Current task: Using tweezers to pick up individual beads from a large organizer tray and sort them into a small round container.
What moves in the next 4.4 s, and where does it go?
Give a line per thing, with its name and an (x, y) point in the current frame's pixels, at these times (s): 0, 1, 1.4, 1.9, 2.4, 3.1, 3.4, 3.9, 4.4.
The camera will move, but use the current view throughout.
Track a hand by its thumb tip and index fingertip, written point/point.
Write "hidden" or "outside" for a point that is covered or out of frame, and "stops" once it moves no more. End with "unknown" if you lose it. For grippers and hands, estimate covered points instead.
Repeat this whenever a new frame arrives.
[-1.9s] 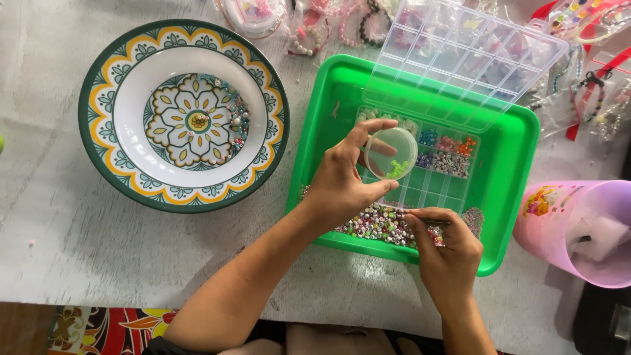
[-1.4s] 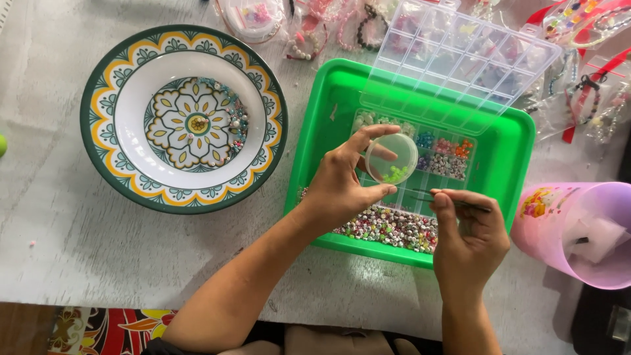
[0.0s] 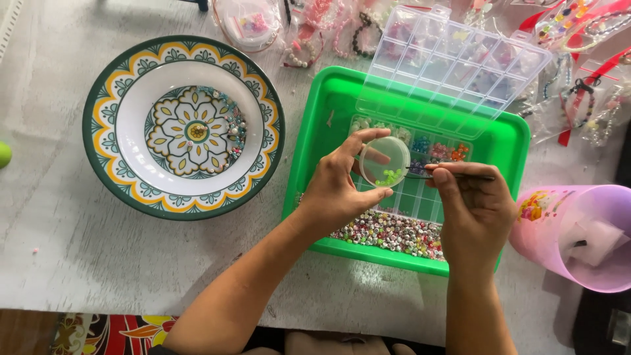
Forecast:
black tweezers: (449, 176) (422, 226) (444, 191) (403, 219) (401, 220) (405, 224) (416, 236) (404, 241) (444, 185)
right hand: (439, 170)/(446, 171) (406, 225)/(414, 225) (432, 185)/(443, 187) (389, 219)/(394, 218) (387, 220)/(392, 219) (389, 225)/(396, 221) (401, 234)/(405, 233) (392, 243)/(395, 241) (434, 180)/(446, 184)

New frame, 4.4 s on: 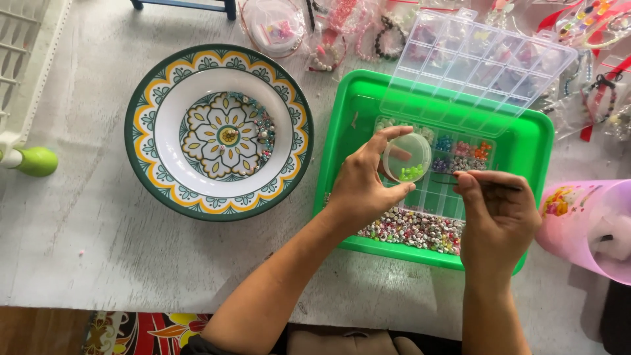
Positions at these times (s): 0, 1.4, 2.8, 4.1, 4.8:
small round clear container: (407, 157) (421, 186) (397, 167) stops
black tweezers: (473, 180) (472, 193) (408, 233) (416, 224) (415, 226)
left hand: (412, 189)/(411, 132) (409, 215)/(434, 169) (394, 199)/(402, 140) stops
right hand: (462, 175)/(475, 179) (461, 189)/(471, 188) (396, 234)/(398, 232) (398, 226)/(406, 221) (396, 228)/(404, 224)

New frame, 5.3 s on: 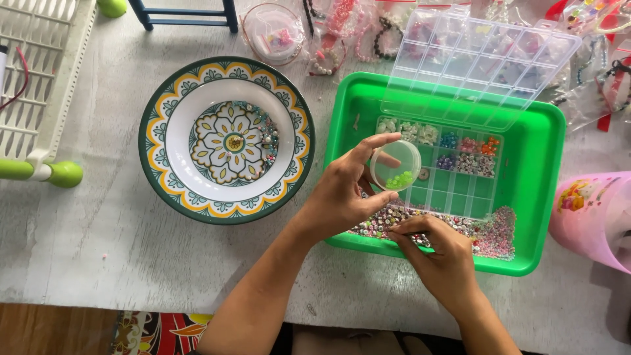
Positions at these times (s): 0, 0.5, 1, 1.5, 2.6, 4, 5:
small round clear container: (395, 166) (395, 165) (397, 166) (390, 152) (389, 154) stops
black tweezers: (406, 233) (410, 230) (447, 177) (398, 224) (397, 222) (451, 175) (423, 211)
left hand: (396, 199)/(398, 139) (394, 197)/(399, 139) (397, 197)/(399, 133) (394, 184)/(383, 123) (395, 185)/(384, 123) (396, 190)/(392, 128) (396, 189)/(390, 128)
right hand: (391, 235)/(397, 233) (392, 232)/(399, 232) (428, 177)/(439, 172) (382, 229)/(383, 222) (381, 224)/(382, 218) (437, 170)/(448, 170) (407, 214)/(418, 210)

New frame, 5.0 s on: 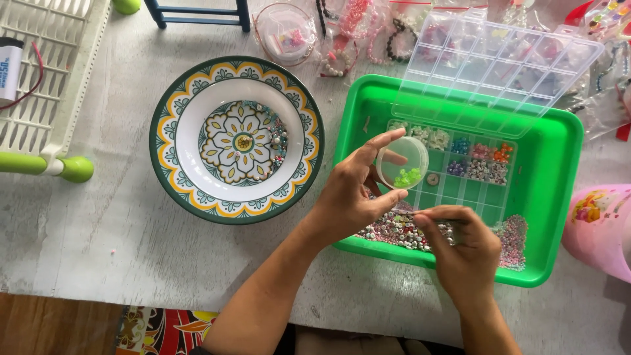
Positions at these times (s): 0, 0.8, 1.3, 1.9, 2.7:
black tweezers: (432, 218) (393, 219) (405, 217) (507, 232) (534, 224)
left hand: (405, 195)/(402, 133) (402, 194)/(399, 129) (403, 194)/(399, 130) (407, 205)/(413, 144) (405, 191)/(408, 134)
right hand: (416, 220)/(427, 217) (377, 219)/(379, 219) (390, 217)/(397, 215) (487, 232)/(493, 231) (525, 226)/(521, 217)

